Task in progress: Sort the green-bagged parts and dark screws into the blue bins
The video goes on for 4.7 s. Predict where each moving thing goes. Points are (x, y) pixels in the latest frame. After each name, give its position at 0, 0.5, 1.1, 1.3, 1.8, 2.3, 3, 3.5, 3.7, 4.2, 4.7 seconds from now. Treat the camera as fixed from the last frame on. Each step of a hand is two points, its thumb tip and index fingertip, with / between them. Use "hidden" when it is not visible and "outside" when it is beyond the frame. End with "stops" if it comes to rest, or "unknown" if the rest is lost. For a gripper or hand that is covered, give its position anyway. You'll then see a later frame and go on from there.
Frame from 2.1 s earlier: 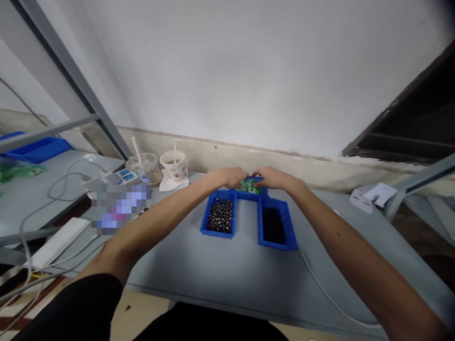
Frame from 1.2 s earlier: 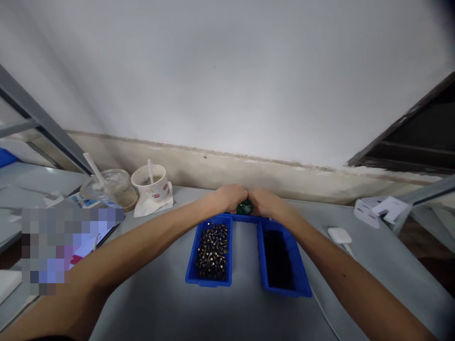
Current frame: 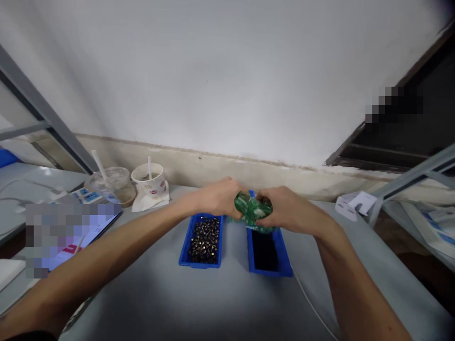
bunch of small green plastic bags: (252, 209) (250, 229) (234, 248) (236, 249) (236, 249) (235, 255) (236, 251) (234, 243) (232, 250) (232, 254) (232, 254)
left hand: (238, 213)/(239, 208) (235, 230)/(247, 212) (222, 229)/(230, 220) (222, 252)/(230, 237) (220, 251)/(232, 241) (234, 271)/(246, 248) (239, 286)/(243, 250) (234, 273)/(237, 243) (236, 266)/(238, 236) (215, 208)/(222, 205) (215, 217)/(219, 210)
right hand: (258, 218)/(261, 213) (257, 231)/(260, 222) (237, 234)/(235, 216) (255, 221)/(251, 215) (260, 250)/(255, 245) (262, 239)/(264, 238) (242, 275)/(245, 276) (236, 262)/(242, 259) (242, 236)/(243, 232) (242, 208)/(241, 208) (238, 211)/(238, 211)

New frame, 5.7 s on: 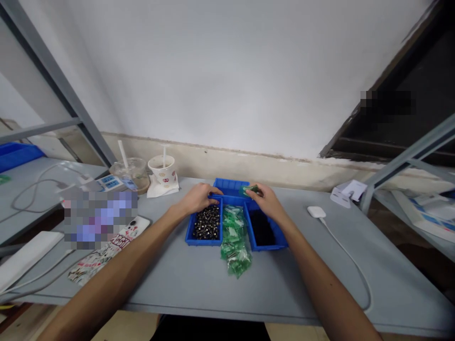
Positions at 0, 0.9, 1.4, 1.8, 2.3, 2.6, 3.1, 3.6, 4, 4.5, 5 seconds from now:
small green plastic bag: (251, 190) (251, 189) (243, 197) (231, 212) (233, 206) (232, 208) (231, 206) (232, 200) (232, 206) stops
left hand: (218, 201)/(222, 196) (219, 202)/(222, 197) (224, 201)/(231, 187) (223, 205)/(229, 200) (223, 207)/(231, 202) (224, 208)/(231, 200) (220, 203)/(221, 200) (219, 202)/(228, 197) (222, 204)/(227, 201) (218, 201)/(227, 199) (224, 204)/(225, 202)
right hand: (246, 191)/(246, 193) (247, 189)/(248, 192) (242, 198)/(250, 192) (243, 217)/(235, 217) (247, 208)/(239, 207) (243, 209)/(239, 208) (244, 208)/(240, 206) (250, 208)/(239, 203) (243, 209)/(239, 207) (249, 208)/(240, 203) (244, 205)/(243, 204)

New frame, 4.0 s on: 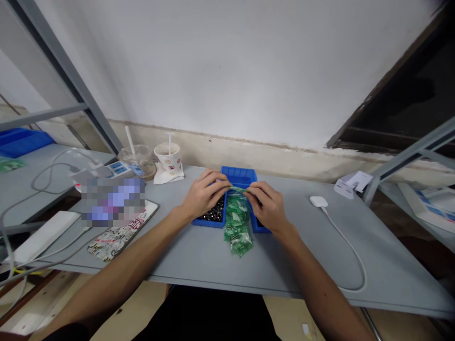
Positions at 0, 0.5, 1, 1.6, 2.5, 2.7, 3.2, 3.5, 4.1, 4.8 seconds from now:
small green plastic bag: (237, 189) (239, 186) (239, 189) (247, 173) (237, 179) hidden hidden hidden hidden hidden
small green plastic bag: hidden hidden hidden hidden hidden (237, 183) (229, 180) (227, 180) (234, 179) (237, 187)
left hand: (227, 189)/(232, 186) (223, 187)/(232, 185) (229, 189)/(230, 188) (225, 183)/(224, 186) (226, 185)/(226, 186) (228, 188)/(231, 181) (223, 182)/(223, 177) (223, 182)/(222, 179) (222, 181)/(228, 177) (229, 188)/(226, 184)
right hand: (248, 194)/(243, 193) (253, 193)/(245, 188) (248, 191)/(247, 190) (252, 171)/(256, 168) (243, 194)/(238, 195) (248, 186)/(243, 188) (243, 173)/(234, 176) (239, 181)/(232, 185) (246, 182)/(241, 174) (247, 191)/(244, 188)

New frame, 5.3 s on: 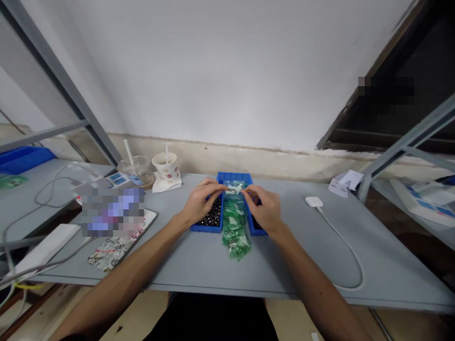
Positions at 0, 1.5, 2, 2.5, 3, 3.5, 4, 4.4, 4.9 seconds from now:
left hand: (222, 191)/(228, 189) (223, 195)/(228, 192) (226, 196)/(227, 193) (226, 196)/(226, 192) (214, 185)/(216, 184) (212, 184)/(214, 182) (213, 186)/(216, 183) (220, 192)/(225, 186) (223, 200)/(234, 198)
right hand: (245, 193)/(242, 192) (235, 197)/(241, 197) (237, 196)/(237, 197) (237, 195)/(242, 187) (235, 178)/(237, 177) (237, 196)/(233, 198) (245, 213)/(228, 206) (242, 191)/(235, 188) (238, 192)/(239, 185)

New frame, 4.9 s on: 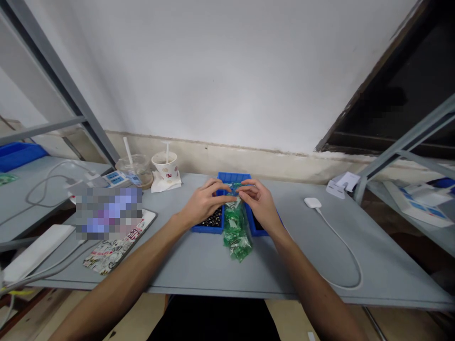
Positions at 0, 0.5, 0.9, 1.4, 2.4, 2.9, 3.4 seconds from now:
left hand: (225, 200)/(236, 198) (227, 198)/(228, 193) (219, 191)/(231, 190) (227, 197)/(229, 194) (232, 201)/(226, 202) (223, 192)/(231, 190) (228, 194)/(226, 194)
right hand: (241, 192)/(241, 185) (235, 198)/(234, 196) (242, 196)/(236, 192) (238, 195)/(237, 196) (235, 200)/(238, 203) (240, 194)/(241, 190) (235, 196)/(235, 197)

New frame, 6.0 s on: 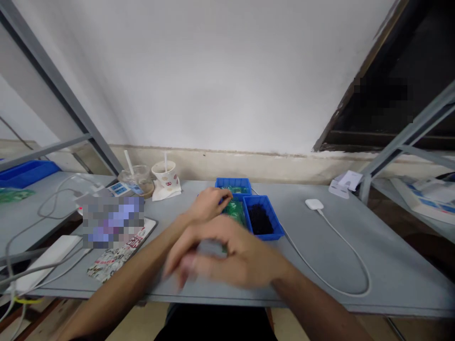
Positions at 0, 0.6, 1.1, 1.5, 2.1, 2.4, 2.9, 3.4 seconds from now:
left hand: (229, 201)/(231, 202) (220, 199)/(225, 198) (220, 213)/(223, 212) (219, 213)/(219, 213) (217, 211)/(221, 208) stops
right hand: (200, 235)/(189, 242) (240, 208)/(228, 209) (231, 216)/(225, 213) (233, 213)/(233, 205) (235, 211)/(229, 212) stops

